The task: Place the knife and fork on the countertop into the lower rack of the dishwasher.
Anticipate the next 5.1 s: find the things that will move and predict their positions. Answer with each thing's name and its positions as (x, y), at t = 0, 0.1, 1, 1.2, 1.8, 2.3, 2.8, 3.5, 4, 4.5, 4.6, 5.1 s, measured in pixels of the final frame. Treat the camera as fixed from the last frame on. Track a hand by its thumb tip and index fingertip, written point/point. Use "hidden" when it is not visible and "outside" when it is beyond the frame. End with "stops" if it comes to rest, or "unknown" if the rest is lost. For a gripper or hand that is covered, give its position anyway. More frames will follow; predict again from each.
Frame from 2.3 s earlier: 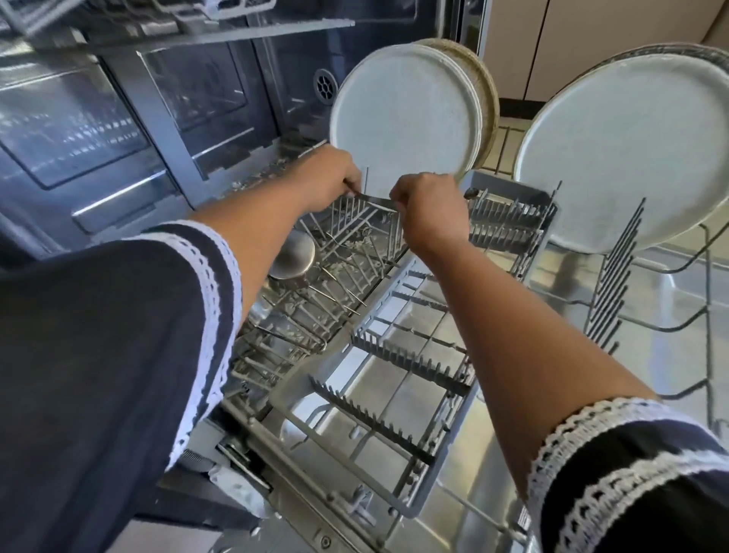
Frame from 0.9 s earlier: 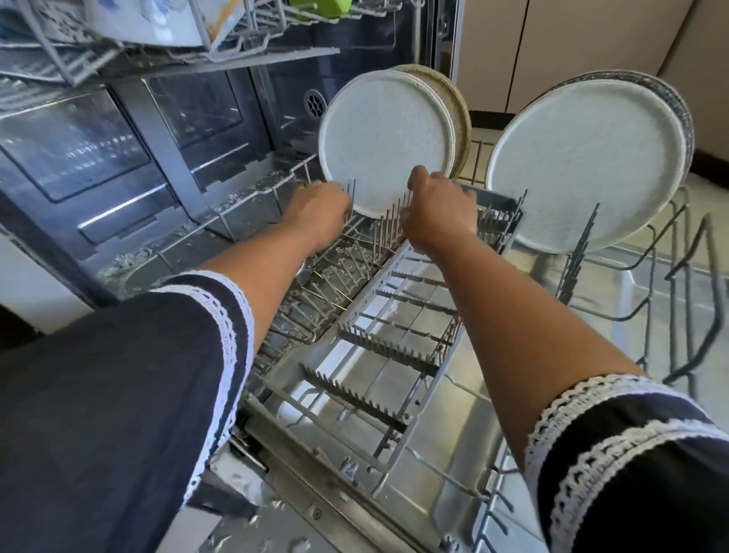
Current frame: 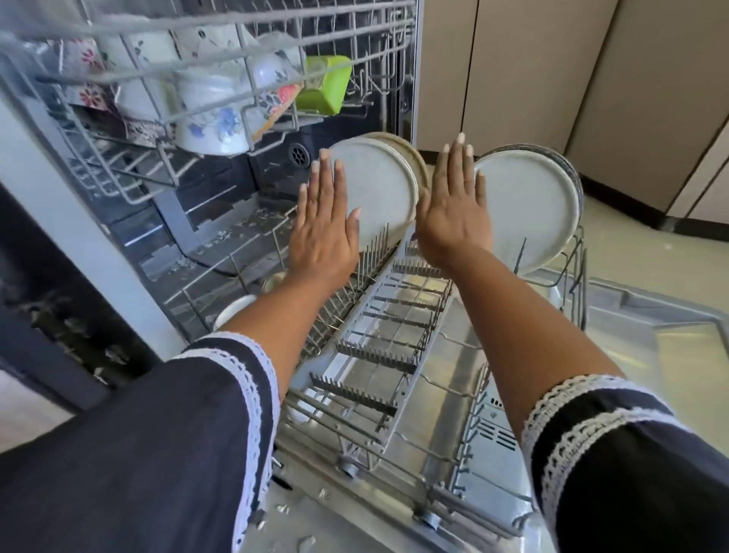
left hand: (351, 207)/(331, 162) (348, 199)/(327, 151) outside outside unknown
right hand: (426, 184)/(450, 145) (422, 181)/(446, 139) (434, 7)/outside outside unknown

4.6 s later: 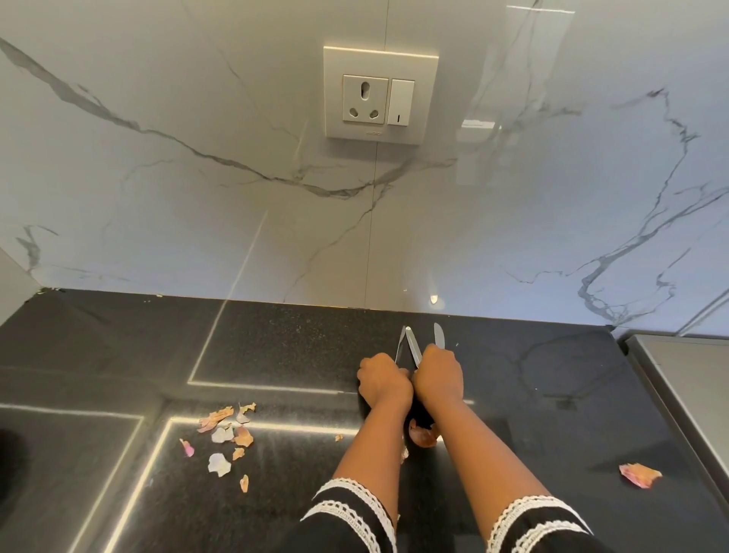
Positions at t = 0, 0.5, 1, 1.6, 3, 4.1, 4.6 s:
steel table knife: (400, 349) (396, 348) (406, 353) (538, 410) outside outside outside
steel fork: (416, 353) (413, 372) (454, 398) (600, 453) outside outside outside
left hand: (401, 373)/(389, 376) (386, 370)/(389, 374) (391, 387)/(397, 384) (522, 439)/(528, 423) outside outside outside
right hand: (424, 364)/(425, 360) (412, 381)/(415, 378) (456, 394)/(459, 397) (606, 456)/(612, 457) outside outside outside

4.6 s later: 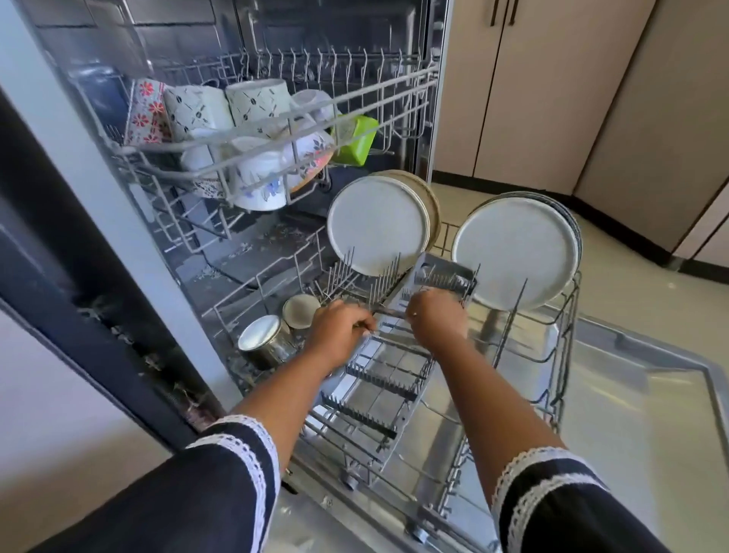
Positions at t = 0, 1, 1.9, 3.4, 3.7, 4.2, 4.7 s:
steel table knife: (385, 336) (390, 336) (397, 355) (399, 360) (396, 361) (389, 361) (396, 361)
steel fork: (396, 314) (395, 309) (399, 321) (410, 328) (407, 328) (400, 327) (407, 334)
left hand: (366, 330)/(375, 325) (367, 324)/(376, 322) (376, 338)/(381, 338) (389, 350)/(392, 346) (385, 346)/(390, 341) (380, 349)/(386, 337) (383, 353)/(389, 348)
right hand: (423, 313)/(415, 311) (420, 298)/(416, 302) (426, 308)/(420, 296) (434, 309)/(428, 300) (428, 308)/(423, 297) (423, 312)/(419, 301) (428, 316)/(422, 300)

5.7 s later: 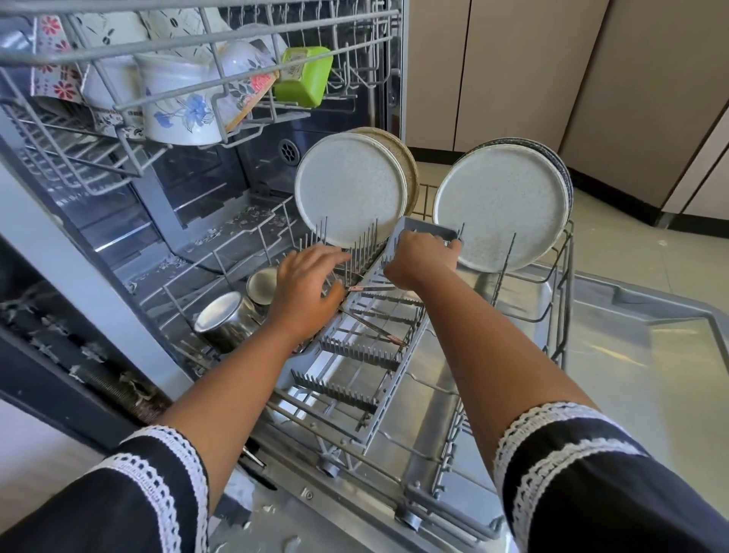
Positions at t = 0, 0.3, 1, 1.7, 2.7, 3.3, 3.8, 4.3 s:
steel fork: (382, 288) (409, 282) stops
left hand: (335, 279)/(345, 253) (341, 260)/(327, 224) (379, 219)/(344, 166) outside unknown
right hand: (395, 260)/(404, 247) (404, 236)/(406, 223) (423, 206)/(468, 158) (488, 1)/outside unknown

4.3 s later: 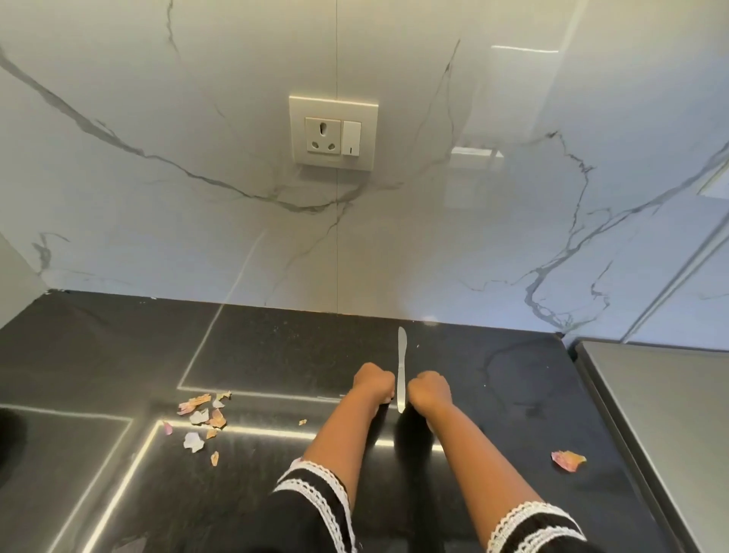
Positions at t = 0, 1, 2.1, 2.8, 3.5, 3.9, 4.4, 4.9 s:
steel table knife: (401, 369) (399, 380) (700, 527) outside outside outside outside outside
left hand: (389, 384)/(395, 390) (391, 397)/(400, 381) (643, 535)/(671, 528) outside outside outside outside outside
right hand: (416, 390)/(412, 392) (405, 396)/(403, 399) outside unknown

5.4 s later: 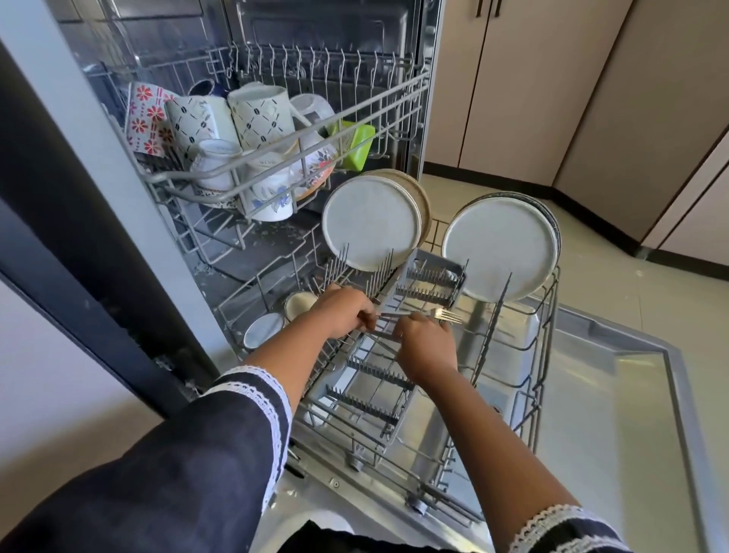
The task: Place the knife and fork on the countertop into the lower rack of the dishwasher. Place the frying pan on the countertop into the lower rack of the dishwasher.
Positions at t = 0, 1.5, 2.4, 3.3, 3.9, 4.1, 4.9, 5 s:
steel table knife: (384, 335) (406, 326) (409, 330) hidden hidden hidden hidden hidden
left hand: (363, 326)/(374, 328) (391, 325)/(392, 322) (391, 313)/(383, 272) outside unknown
right hand: (408, 343)/(398, 329) (434, 327)/(423, 321) (444, 312)/(449, 301) outside unknown

